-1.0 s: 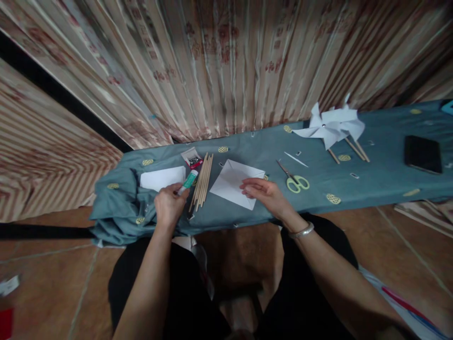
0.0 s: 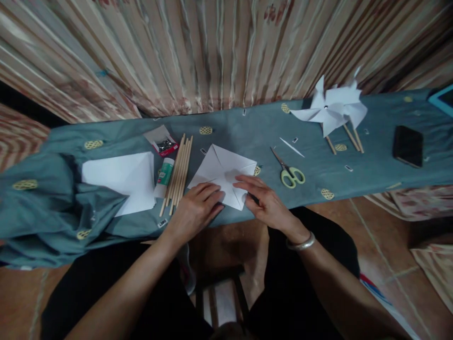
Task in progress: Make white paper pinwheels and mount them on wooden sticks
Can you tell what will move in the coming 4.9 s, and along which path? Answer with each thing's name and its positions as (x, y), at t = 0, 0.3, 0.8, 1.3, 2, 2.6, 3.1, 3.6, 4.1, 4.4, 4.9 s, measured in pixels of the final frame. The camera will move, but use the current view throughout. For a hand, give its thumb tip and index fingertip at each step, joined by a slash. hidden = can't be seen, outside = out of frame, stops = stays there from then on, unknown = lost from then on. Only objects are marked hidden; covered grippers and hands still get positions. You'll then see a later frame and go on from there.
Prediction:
white paper pinwheel sheet: (224, 176) (224, 174) (222, 171) (221, 170) (221, 170) (221, 170) (220, 171) (221, 172) (225, 176) (230, 178) (233, 180)
left hand: (222, 205)/(225, 195) (223, 201)/(228, 196) (221, 193)/(224, 184) (220, 195)/(226, 190) (221, 193)/(225, 189) (221, 193)/(225, 189) (220, 193)/(225, 189) (221, 196)/(225, 190) (221, 196)/(225, 191) (214, 190)/(220, 186) (236, 210)/(235, 203)
right hand: (248, 198)/(231, 187) (250, 197)/(233, 186) (232, 185)/(231, 186) (233, 185)/(228, 181) (232, 186)/(227, 184) (233, 185)/(224, 178) (232, 188)/(220, 178) (234, 188)/(219, 178) (244, 167)/(239, 152) (255, 171)/(254, 158) (254, 183)/(255, 174)

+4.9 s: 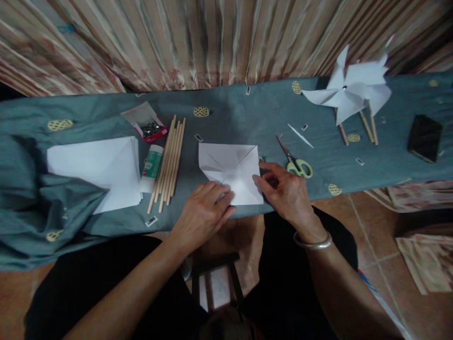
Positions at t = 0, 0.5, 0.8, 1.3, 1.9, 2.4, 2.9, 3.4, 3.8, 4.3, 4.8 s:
left hand: (235, 208)/(234, 199) (228, 202)/(231, 198) (229, 203)/(238, 188) (228, 204)/(236, 194) (229, 204)/(235, 195) (230, 204)/(235, 197) (229, 204)/(235, 199) (230, 204)/(235, 197) (214, 193)/(222, 187) (207, 176)/(218, 169) (231, 198)/(233, 194)
right hand: (256, 177)/(257, 166) (248, 188)/(243, 182) (242, 182)/(239, 184) (237, 180)/(236, 182) (236, 180)/(235, 181) (236, 182)/(226, 177) (234, 193)/(221, 178) (249, 169)/(239, 147) (257, 157)/(255, 147) (259, 180)/(256, 177) (259, 181)/(253, 179)

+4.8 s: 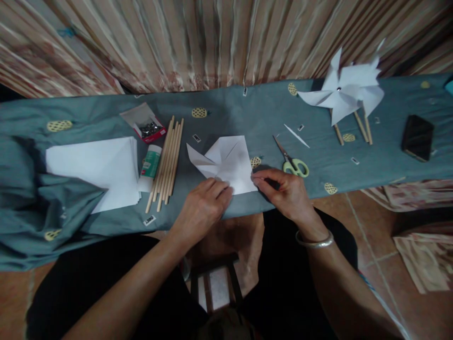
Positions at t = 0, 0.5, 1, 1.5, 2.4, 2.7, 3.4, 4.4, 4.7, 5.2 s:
left hand: (229, 197)/(231, 193) (227, 201)/(230, 197) (228, 203)/(232, 191) (227, 203)/(233, 197) (226, 201)/(231, 193) (226, 201)/(231, 194) (226, 201)/(233, 195) (226, 201)/(230, 194) (214, 193)/(221, 188) (197, 176)/(211, 169)
right hand: (256, 180)/(250, 178) (248, 188)/(245, 182) (239, 183)/(239, 183) (235, 181)/(233, 181) (234, 180)/(231, 182) (233, 180)/(228, 179) (235, 190)/(217, 175) (249, 163)/(243, 143) (254, 159)/(252, 145) (250, 178)/(248, 169)

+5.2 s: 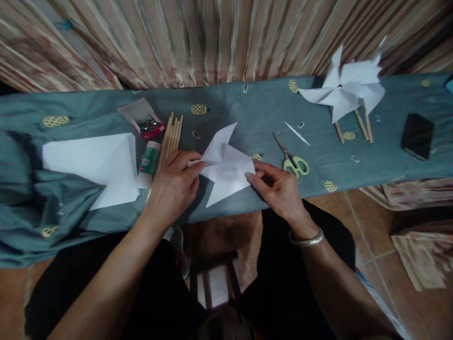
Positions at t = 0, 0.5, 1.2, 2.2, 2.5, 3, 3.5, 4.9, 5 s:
white paper pinwheel sheet: (226, 167) (224, 164) (239, 177) (239, 176) (237, 175) stops
left hand: (196, 173)/(210, 165) (229, 193)/(229, 188) (224, 209)/(229, 206) (236, 204)/(239, 201) (235, 203)/(244, 191) (233, 205)/(244, 194) stops
right hand: (250, 176)/(247, 167) (256, 164)/(254, 155) (264, 187)/(252, 184) (258, 189)/(255, 187) (249, 183)/(247, 182) (246, 182)/(244, 183) (257, 185)/(253, 183) (245, 182)/(244, 183) (245, 182)/(244, 184)

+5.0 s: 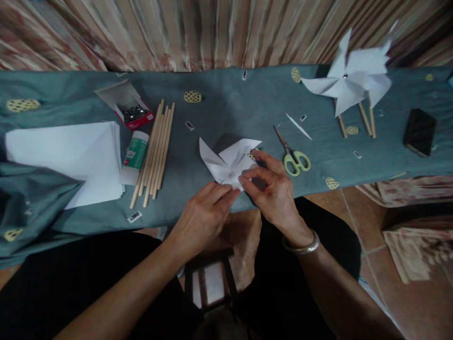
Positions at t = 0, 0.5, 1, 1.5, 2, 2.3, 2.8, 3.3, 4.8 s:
left hand: (230, 203)/(242, 193) (229, 204)/(242, 193) (230, 203)/(242, 193) (231, 204)/(242, 194) (222, 199)/(227, 187) (210, 192)/(218, 182) (214, 186)/(229, 176) (222, 180)/(234, 177) (228, 181)/(235, 179)
right hand: (243, 179)/(242, 180) (242, 179)/(237, 176) (240, 183)/(227, 172) (242, 184)/(225, 174) (242, 188)/(228, 174) (242, 186)/(226, 173) (241, 184)/(226, 172) (247, 183)/(227, 169) (243, 180)/(229, 172)

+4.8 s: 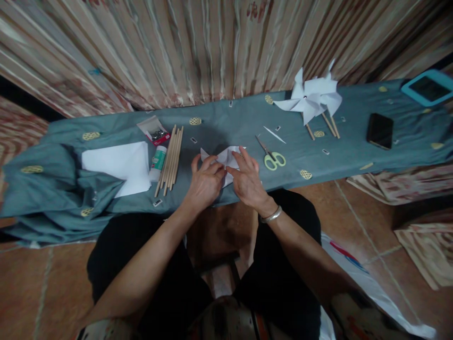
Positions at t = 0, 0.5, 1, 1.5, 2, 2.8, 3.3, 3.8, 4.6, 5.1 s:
white paper pinwheel sheet: (224, 165) (224, 166) (224, 166) (224, 166) (221, 166) (219, 165) (206, 166) (205, 170) (160, 154) (51, 145)
left hand: (222, 176)/(229, 176) (221, 178)/(227, 176) (221, 177)/(224, 175) (221, 178)/(225, 175) (203, 177)/(200, 163) (206, 161)/(214, 162) (209, 170)/(207, 161) (210, 172)/(207, 165) (161, 157)/(157, 153) (61, 150)/(44, 150)
right hand: (234, 175)/(224, 171) (236, 176)/(222, 169) (234, 175)/(222, 171) (232, 181)/(222, 171) (231, 177)/(222, 170) (233, 173)/(218, 167) (205, 204)/(207, 166) (210, 198)/(205, 170) (220, 169)/(212, 151) (162, 138)/(163, 143)

